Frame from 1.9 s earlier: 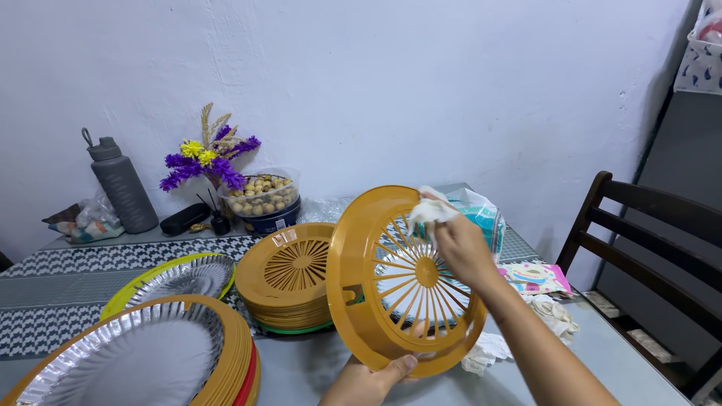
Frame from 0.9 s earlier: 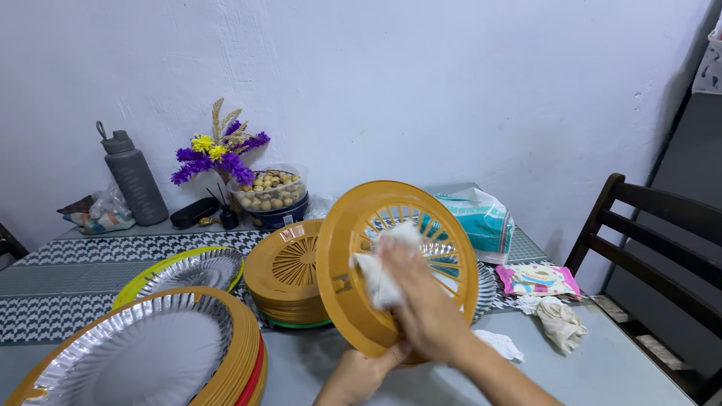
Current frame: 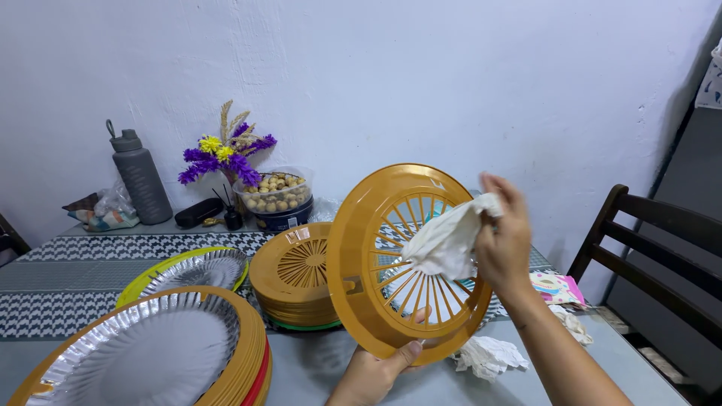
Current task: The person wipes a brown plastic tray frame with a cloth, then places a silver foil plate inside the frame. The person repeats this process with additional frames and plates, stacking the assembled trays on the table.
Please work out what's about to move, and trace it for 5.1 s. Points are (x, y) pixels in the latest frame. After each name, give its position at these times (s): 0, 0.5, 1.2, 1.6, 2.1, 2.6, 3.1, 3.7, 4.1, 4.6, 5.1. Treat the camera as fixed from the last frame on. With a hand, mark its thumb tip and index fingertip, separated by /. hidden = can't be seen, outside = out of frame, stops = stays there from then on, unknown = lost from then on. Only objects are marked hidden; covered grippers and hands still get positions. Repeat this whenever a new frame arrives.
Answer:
brown plastic tray frame: (413, 264) (391, 258) (409, 266) (408, 267) (432, 289) (417, 275) (378, 270) (415, 291) (380, 265) (397, 276) (396, 261)
off-white wet wipe: (449, 239) (373, 301) (412, 262) (402, 267) (433, 236) (441, 260) (418, 315) (441, 293) (415, 331) (393, 315) (482, 267)
left hand: (417, 341)/(422, 313) (404, 338)/(401, 311) (420, 341)/(420, 312) (419, 339)/(423, 322) (435, 365)/(439, 335) (421, 356)/(426, 325) (358, 303)/(354, 290) (394, 326)/(391, 312) (353, 303)/(346, 290) (368, 309)/(360, 290) (374, 322)/(396, 307)
right hand: (481, 213)/(477, 179) (396, 333)/(386, 295) (432, 283)/(418, 254) (421, 290)/(402, 270) (441, 251)/(435, 233) (443, 272)/(438, 251) (421, 320)/(413, 314) (440, 293)/(442, 278) (422, 337)/(409, 323) (417, 340)/(396, 309) (481, 264)/(475, 253)

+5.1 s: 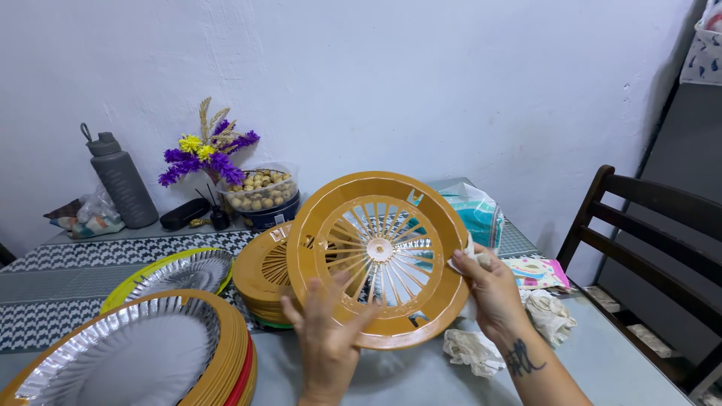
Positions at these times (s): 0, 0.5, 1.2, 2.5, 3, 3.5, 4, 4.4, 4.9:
brown plastic tray frame: (378, 257) (388, 274) (343, 258) (340, 261) (334, 255) (353, 266) (374, 253) (345, 254) (360, 265)
off-white wet wipe: (466, 258) (480, 245) (353, 322) (517, 312) stops
white paper tissue: (474, 351) (474, 351) (474, 351) (323, 342) (368, 308) (415, 290) (373, 320) (400, 294) (423, 279)
left hand: (355, 320)/(375, 304) (318, 292)/(336, 274) (280, 298)/(294, 268) (281, 298)/(303, 271) (275, 301)/(288, 273) (286, 291)/(308, 270) (315, 301)/(337, 277) (297, 304)/(313, 277) (306, 298)/(324, 274)
right hand: (463, 255)/(457, 245) (476, 256)/(479, 232) (367, 364)/(334, 338) (374, 353)/(359, 325) (399, 323)/(384, 300) (424, 316)/(406, 295) (389, 367)/(364, 337) (399, 345)/(384, 305) (429, 308)/(417, 289)

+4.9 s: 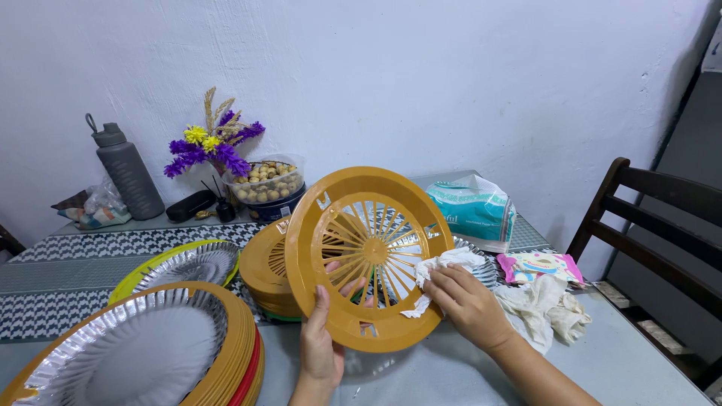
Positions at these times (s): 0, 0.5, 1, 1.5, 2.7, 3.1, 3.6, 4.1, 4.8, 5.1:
brown plastic tray frame: (371, 256) (379, 240) (367, 234) (370, 248) (378, 245) (369, 250) (359, 238) (390, 248) (454, 295) (447, 287)
white paper tissue: (441, 271) (400, 300) (382, 305) (437, 272) (456, 253) (403, 295) (423, 272) (471, 241) (457, 236) (405, 283)
left hand: (316, 288)/(334, 265) (331, 288)/(351, 269) (327, 290)/(349, 268) (367, 307)/(351, 271) (330, 288)/(356, 265) (346, 294)/(358, 269) (328, 296)/(345, 270) (374, 324)/(381, 305) (407, 360)/(413, 318) (405, 348)/(414, 327)
right hand: (439, 301)/(428, 281) (415, 344)/(384, 318) (396, 360)/(367, 327) (423, 313)/(411, 288) (447, 287)/(438, 266) (413, 330)/(393, 306) (408, 314)/(403, 283) (445, 286)/(452, 242) (434, 276)/(441, 239) (404, 327)/(390, 296)

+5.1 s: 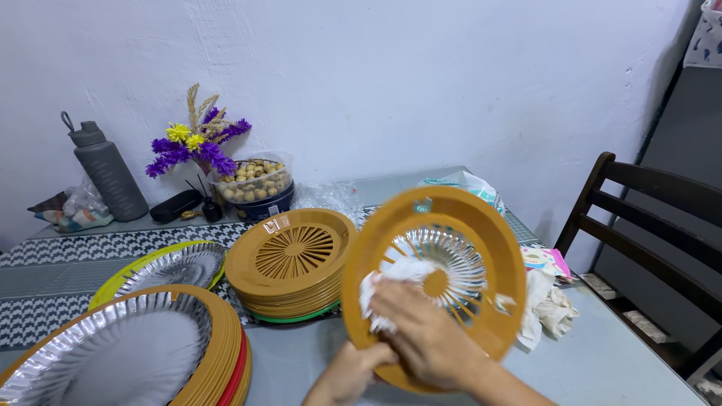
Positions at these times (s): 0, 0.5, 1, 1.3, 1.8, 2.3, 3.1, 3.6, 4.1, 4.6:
brown plastic tray frame: (434, 288) (403, 270) (402, 268) (393, 246) (393, 284) (461, 313) (410, 291) (318, 261) (332, 257) (340, 260)
white paper tissue: (391, 286) (432, 262) (494, 250) (487, 248) (491, 230) (394, 298) (371, 315) (394, 303) (388, 317) (417, 284)
left hand: (394, 350)/(402, 329) (379, 345)/(378, 304) (359, 325)/(373, 280) (318, 290)/(280, 266) (321, 292)/(328, 268) (374, 316)/(372, 281) (303, 299)/(345, 264) (228, 304)/(264, 271) (241, 298)/(272, 267) (249, 301)/(279, 273)
right hand: (392, 330)/(377, 300) (416, 296)/(411, 264) (509, 236)/(473, 230) (481, 245)/(465, 240) (490, 248)/(490, 224) (385, 333)/(373, 306) (365, 366)/(349, 336) (395, 351)/(382, 326) (390, 341)/(375, 323) (426, 298)/(419, 264)

